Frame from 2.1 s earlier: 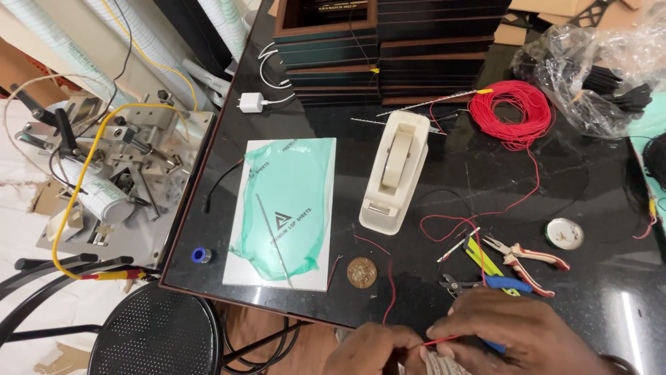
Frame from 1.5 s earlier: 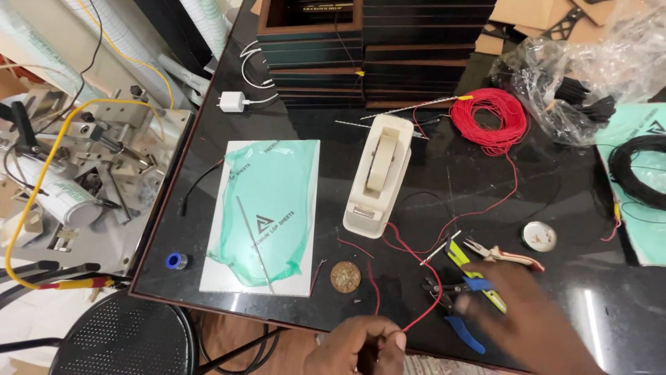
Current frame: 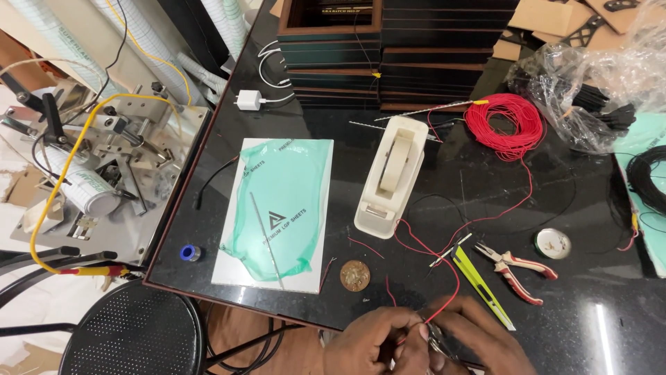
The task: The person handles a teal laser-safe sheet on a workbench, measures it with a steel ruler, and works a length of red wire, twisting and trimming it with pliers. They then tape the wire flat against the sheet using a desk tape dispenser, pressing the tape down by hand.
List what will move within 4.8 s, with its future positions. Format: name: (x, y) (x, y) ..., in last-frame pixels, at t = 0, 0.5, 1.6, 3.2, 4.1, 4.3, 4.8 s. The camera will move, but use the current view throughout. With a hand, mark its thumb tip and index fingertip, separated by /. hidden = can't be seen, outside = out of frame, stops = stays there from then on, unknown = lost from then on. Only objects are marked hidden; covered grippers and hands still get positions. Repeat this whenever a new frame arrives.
length of red wire: (455, 292) (453, 294) (345, 259) hidden (266, 262) (278, 251) (342, 223)
blue-handled wire cutters: (445, 348) (442, 346) (499, 295) (475, 297) stops
left hand: (419, 331)/(413, 322) (419, 342)/(414, 324) (290, 326)/(288, 311) (265, 278)/(266, 267) (231, 281)/(245, 287) (233, 291)/(245, 302) (238, 302)/(243, 312)
right hand: (437, 355)/(432, 318) (439, 356)/(431, 320) (479, 308)/(491, 269) (464, 242)/(456, 229) (300, 228)/(289, 228) (323, 206)/(311, 207) (442, 160)/(428, 162)

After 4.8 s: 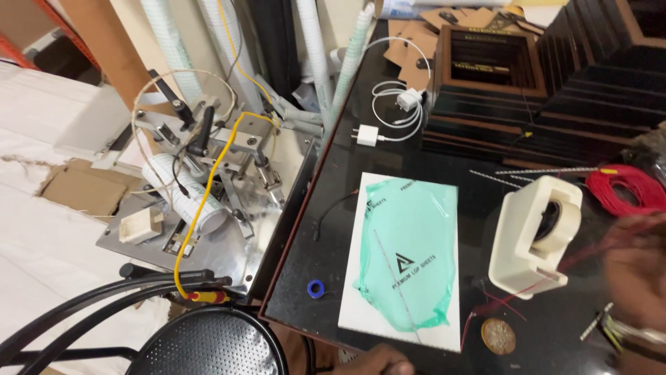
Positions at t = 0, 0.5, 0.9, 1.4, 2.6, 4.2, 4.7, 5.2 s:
length of red wire: (541, 279) (483, 310) (456, 320) (454, 346) (457, 337) (428, 343) (420, 332) (413, 322)
left hand: (416, 354)/(406, 364) (479, 316)/(465, 314) (450, 325)/(446, 327) (449, 350)/(446, 339) (460, 332)/(445, 337) (426, 341)/(424, 340) unknown
right hand: (653, 229)/(634, 228) (496, 312)/(491, 305) (481, 327)/(470, 321) (470, 359)/(467, 349) (483, 332)/(480, 333) (549, 339)/(567, 303) outside outside/(657, 354)

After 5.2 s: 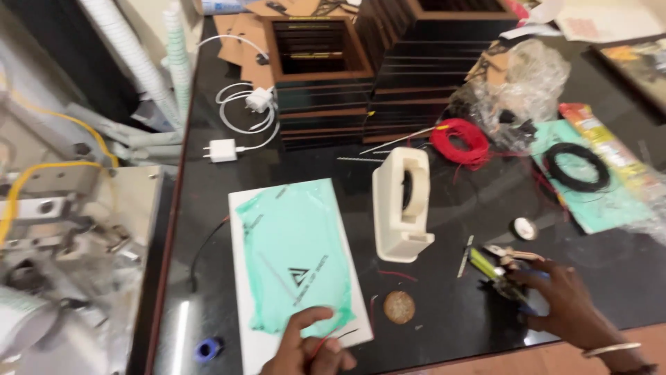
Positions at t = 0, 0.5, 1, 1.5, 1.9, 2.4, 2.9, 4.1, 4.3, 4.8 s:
length of red wire: (325, 342) (339, 366) outside outside outside (292, 339) hidden (349, 318) (338, 313) (226, 273)
blue-handled wire cutters: (522, 290) (420, 357) outside outside outside (322, 327) (340, 291) (364, 265) (362, 271) (339, 238)
length of thin black wire: (347, 333) hidden hidden hidden hidden (306, 304) hidden hidden (336, 309) (300, 294)
left hand: (334, 343)/(325, 317) (364, 358)/(356, 363) outside outside (338, 372)/outside (313, 309)/(307, 335) (322, 303)/(319, 325) (350, 314)/(356, 325) (322, 292)/(338, 295) (203, 260)/(201, 253)
right hand: (521, 316)/(514, 271) (411, 367)/(412, 337) outside/(344, 347) outside/(349, 356) outside/(349, 350) (350, 346)/(344, 328) (348, 336)/(352, 333) (368, 298)/(371, 302) (368, 300)/(369, 297) (349, 264)/(351, 270)

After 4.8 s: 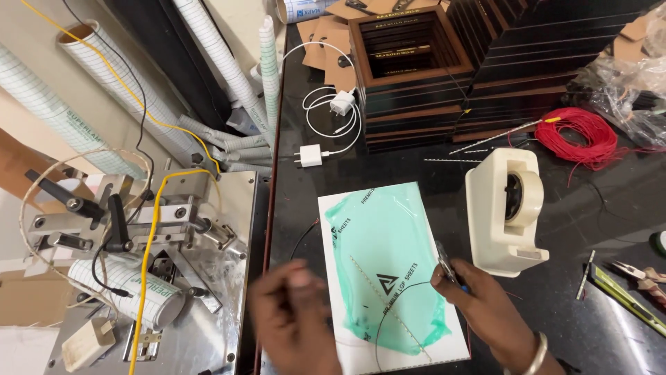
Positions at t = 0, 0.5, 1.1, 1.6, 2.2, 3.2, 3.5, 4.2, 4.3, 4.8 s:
length of red wire: (321, 286) (426, 300) (411, 330) (405, 330) (424, 341) (402, 329) (399, 311) (428, 300) (448, 316) (414, 349)
blue-handled wire cutters: (450, 273) (464, 324) (462, 331) (458, 336) (461, 363) (464, 354) (460, 325) (476, 341) (473, 330) (467, 336)
length of thin black wire: (387, 307) (417, 275) stops
left hand: (301, 274)/(296, 265) (420, 299)/(418, 296) (431, 315)/(426, 309) (425, 318)/(420, 319) (434, 340)/outside (290, 302)/(323, 311) (293, 302)/(303, 293) (428, 305)/(426, 313) (438, 313)/(434, 322) (444, 327)/(432, 338)
right hand: (436, 278)/(437, 283) (454, 327)/(441, 284) (452, 333)/(437, 292) (449, 345)/(438, 307) (454, 367)/(446, 354) (455, 363)/(420, 331) (453, 353)/(431, 305) (469, 338)/(444, 319) (470, 337)/(444, 300) (464, 341)/(444, 303)

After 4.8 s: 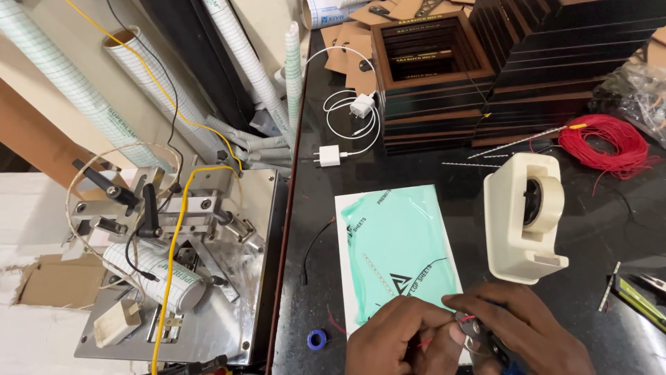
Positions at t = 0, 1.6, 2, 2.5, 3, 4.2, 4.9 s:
length of red wire: (425, 344) hidden hidden (413, 309) (391, 287) (387, 257) (387, 257)
blue-handled wire cutters: (481, 337) (596, 321) (524, 332) (478, 338) (459, 344) (532, 317) (491, 331)
length of thin black wire: (421, 272) (421, 272) (451, 268) (431, 286) (407, 255) (443, 343) (466, 312)
left hand: (456, 324)/(444, 334) (432, 282)/(424, 300) (436, 277)/(430, 262) (429, 246)/(428, 249) (395, 222)/(394, 223) (450, 329)/(456, 304) (464, 315)/(460, 304)
right hand: (477, 343)/(458, 303) (510, 367)/(496, 345) (519, 339)/(506, 312) (476, 371)/(466, 367) (468, 359)/(433, 331) (546, 345)/(487, 306) (492, 347)/(468, 277)

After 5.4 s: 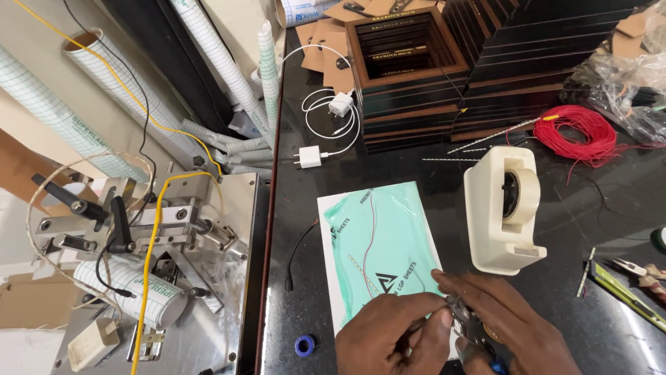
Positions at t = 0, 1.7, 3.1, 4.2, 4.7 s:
length of red wire: (366, 253) (366, 253) (372, 258) (427, 338) (422, 335)
blue-handled wire cutters: (471, 330) hidden (575, 303) (598, 317) (598, 317)
length of thin black wire: (421, 323) (413, 293) (395, 297) stops
left hand: (445, 315)/(439, 304) (416, 302)/(417, 334) (398, 323)/(405, 314) (442, 329)/(442, 321) (430, 324)/(427, 315)

